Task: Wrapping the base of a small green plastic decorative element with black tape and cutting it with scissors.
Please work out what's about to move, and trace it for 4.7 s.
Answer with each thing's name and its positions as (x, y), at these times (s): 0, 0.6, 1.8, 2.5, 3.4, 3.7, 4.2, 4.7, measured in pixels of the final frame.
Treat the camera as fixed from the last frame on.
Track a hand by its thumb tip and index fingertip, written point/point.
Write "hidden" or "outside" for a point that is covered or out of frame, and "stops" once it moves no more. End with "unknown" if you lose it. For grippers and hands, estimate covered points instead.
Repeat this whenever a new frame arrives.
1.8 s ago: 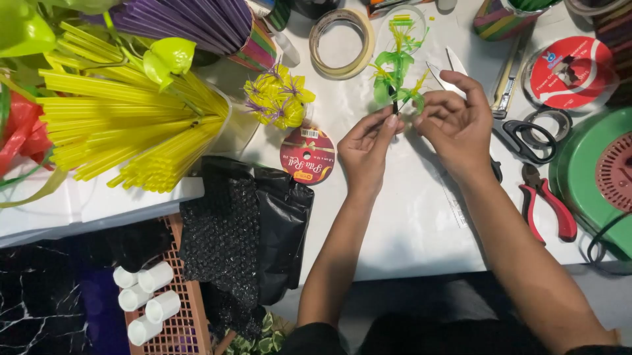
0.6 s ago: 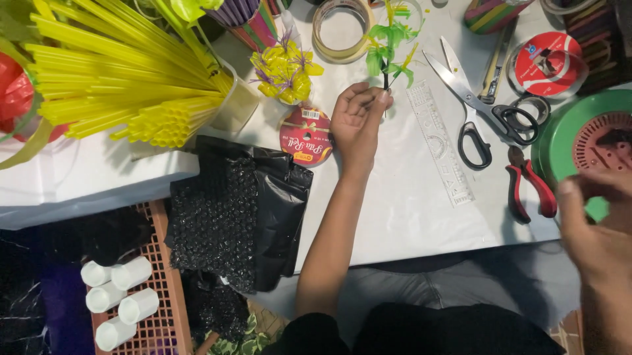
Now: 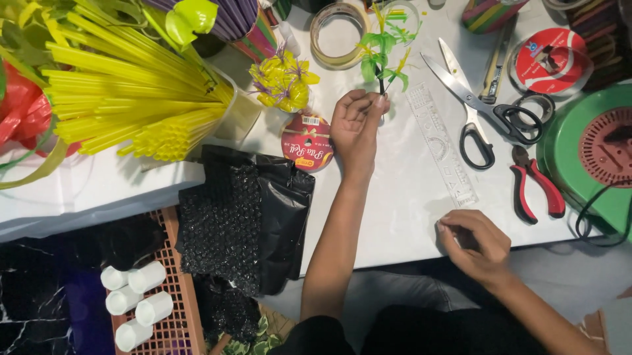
green plastic flower sprig: (381, 59) (378, 80) (390, 91) (385, 87) stops
black tape roll: (532, 110) (529, 110) (453, 170) (362, 111) (408, 111) (413, 99) (428, 106) (422, 103)
left hand: (379, 100)/(363, 93) (372, 111)/(362, 102) (392, 122)/(379, 120) (373, 114)/(367, 88) (418, 109)/(402, 88) (422, 106)/(396, 75) (433, 110)/(421, 88) (432, 106)/(416, 99)
right hand: (442, 222)/(443, 220) (551, 131)/(530, 112) (454, 194)/(460, 182) (435, 149)/(431, 142) (421, 113)/(419, 107) (435, 108)/(432, 102) (434, 115)/(440, 106) (440, 103)/(435, 100)

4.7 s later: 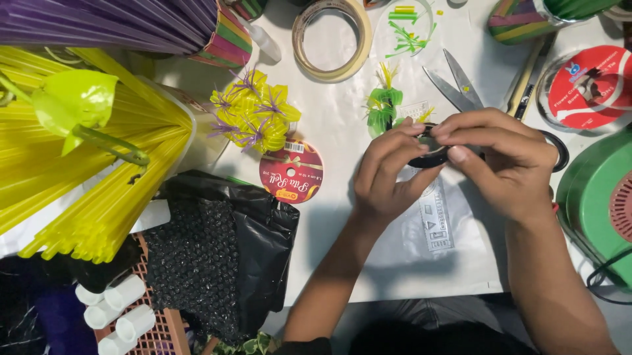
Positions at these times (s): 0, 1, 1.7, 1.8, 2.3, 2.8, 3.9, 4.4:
black tape roll: (429, 146) (418, 136) (419, 139) (419, 139) (419, 137) (422, 139) stops
left hand: (442, 156)/(422, 148) (428, 157)/(430, 145) (432, 160)/(433, 149) (431, 160)/(432, 151) (433, 159)/(432, 148) (434, 160)/(434, 149) (435, 156)/(433, 148) (427, 155)/(426, 144)

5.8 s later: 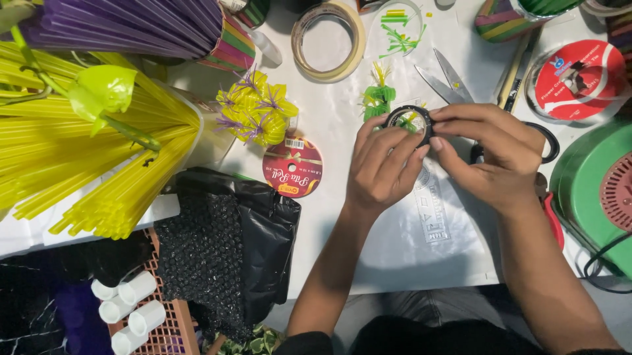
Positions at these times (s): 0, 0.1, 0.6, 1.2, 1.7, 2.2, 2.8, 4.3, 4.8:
black tape roll: (409, 128) (408, 128) (406, 125) (404, 144) (409, 149) (407, 153) (409, 152) (406, 152) (409, 159)
left hand: (422, 143)/(418, 137) (422, 143)/(418, 137) (427, 137)/(421, 132) (389, 140)/(401, 139) (397, 135)/(405, 123) (407, 138)/(408, 124) (409, 135)/(413, 125) (387, 140)/(407, 125) (399, 143)/(414, 129)
right hand: (433, 133)/(439, 126) (431, 133)/(435, 128) (439, 128)/(440, 124) (412, 155)/(409, 136) (403, 166)/(422, 141) (416, 160)/(424, 145) (430, 146)/(426, 142) (423, 153)/(422, 126) (434, 145)/(432, 145)

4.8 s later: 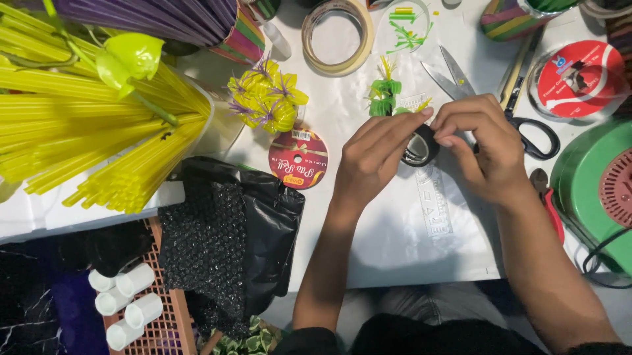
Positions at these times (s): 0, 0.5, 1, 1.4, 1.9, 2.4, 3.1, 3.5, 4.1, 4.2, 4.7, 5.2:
black tape roll: (419, 146) (397, 189) (400, 231) (411, 234) (407, 224) (401, 224) (397, 226) (391, 226) (393, 221) (392, 222) (388, 228) (392, 231)
black-handled scissors: (468, 97) (468, 97) (468, 97) (468, 97) (468, 97) (468, 97) (468, 97) (468, 97) (482, 122) (485, 123) (554, 239) (505, 277)
left hand: (409, 131)/(425, 116) (389, 178)/(398, 163) (416, 241)/(417, 204) (423, 236)/(419, 217) (412, 220)/(409, 210) (410, 217)/(419, 205) (410, 216)/(422, 208) (406, 216)/(418, 199) (405, 216)/(404, 192) (404, 216)/(404, 193) (407, 222)/(405, 195) (410, 229)/(411, 209)
right hand: (444, 132)/(441, 133) (431, 172)/(428, 168) (421, 222)/(422, 214) (428, 220)/(436, 203) (428, 210)/(437, 186) (426, 204)/(426, 169) (426, 199)/(426, 178) (518, 147)/(531, 134) (489, 166)/(535, 153) (504, 172)/(531, 139) (561, 297)/(573, 280) (519, 311)/(537, 309)

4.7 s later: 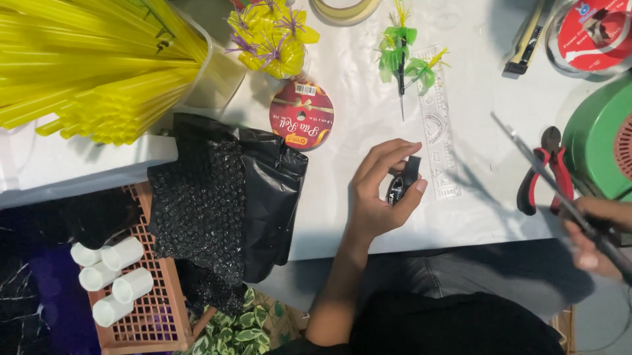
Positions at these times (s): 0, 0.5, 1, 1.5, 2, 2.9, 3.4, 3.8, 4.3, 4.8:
black tape roll: (400, 186) (404, 189) (397, 195) (398, 199) (402, 197) (432, 187) (440, 192) (438, 194) (449, 196) (451, 197)
black-handled scissors: (563, 199) (513, 239) (498, 237) (499, 231) (499, 229) (510, 172) (507, 202) (512, 203) (532, 204) (536, 205)
left hand: (420, 179)/(419, 150) (422, 187)/(426, 164) (410, 195)/(424, 171) (401, 212)/(391, 164) (412, 205)/(406, 164) (435, 196)/(432, 179) (426, 180)/(428, 181) (394, 168)/(399, 166) (388, 165)/(387, 163) (380, 171)/(388, 169)
right hand: (566, 259)/(576, 243) (524, 273)/(540, 272) (514, 269)/(532, 271) (521, 271)/(515, 273) (507, 277)/(514, 266) (438, 205)/(465, 199) (439, 216)/(463, 200) (447, 215)/(474, 203) (460, 213)/(488, 205) (462, 215)/(490, 206)

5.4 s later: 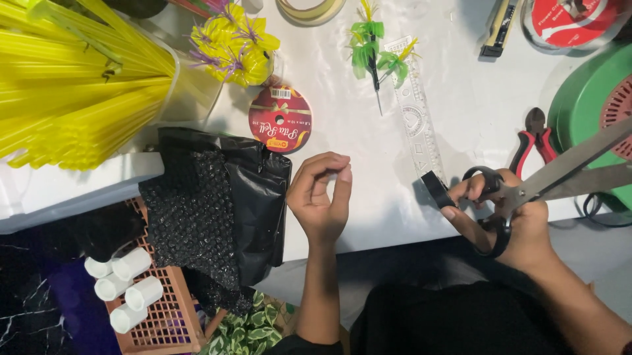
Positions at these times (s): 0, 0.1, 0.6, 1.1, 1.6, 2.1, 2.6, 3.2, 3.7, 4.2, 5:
left hand: (345, 169)/(343, 165) (343, 168)/(345, 168) (343, 167)/(340, 150) (343, 166)/(327, 139) (329, 167)/(334, 161) (328, 168)/(335, 163) (331, 169)/(333, 158) (334, 171)/(336, 163) stops

